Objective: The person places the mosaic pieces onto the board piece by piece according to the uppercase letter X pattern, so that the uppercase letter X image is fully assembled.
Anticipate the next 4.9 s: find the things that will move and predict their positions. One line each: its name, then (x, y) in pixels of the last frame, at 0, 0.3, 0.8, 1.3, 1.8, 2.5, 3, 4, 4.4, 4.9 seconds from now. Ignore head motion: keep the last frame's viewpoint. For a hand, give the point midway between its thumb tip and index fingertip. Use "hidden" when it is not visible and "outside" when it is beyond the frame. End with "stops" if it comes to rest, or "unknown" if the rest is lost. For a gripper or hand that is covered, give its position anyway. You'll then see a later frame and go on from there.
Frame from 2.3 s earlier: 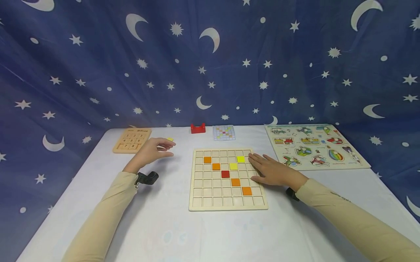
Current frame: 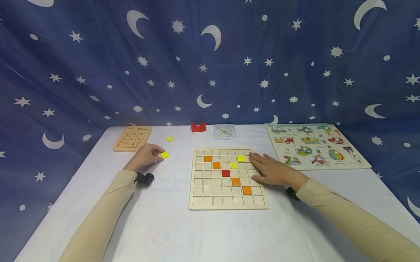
yellow square mosaic tile: (165, 155) (165, 155) (176, 154) (191, 158) (210, 172) (217, 180) stops
left hand: (163, 156) (164, 156) (174, 155) (190, 160) (208, 174) (214, 181) (215, 182) (207, 171) (186, 149) (171, 138)

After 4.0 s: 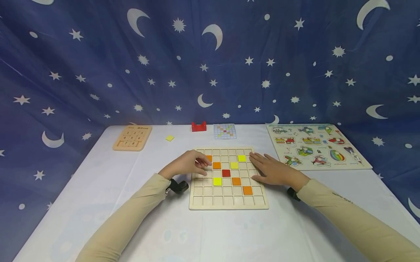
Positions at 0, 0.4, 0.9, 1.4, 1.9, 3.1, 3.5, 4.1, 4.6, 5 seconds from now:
yellow square mosaic tile: (170, 138) (170, 138) (170, 137) (170, 138) (171, 139) (175, 141) (179, 144) (195, 164) (204, 180) (206, 188)
left hand: (208, 170) (187, 148) (171, 137) (168, 138) (170, 139) (173, 142) (178, 145) (193, 166) (202, 183) (205, 190)

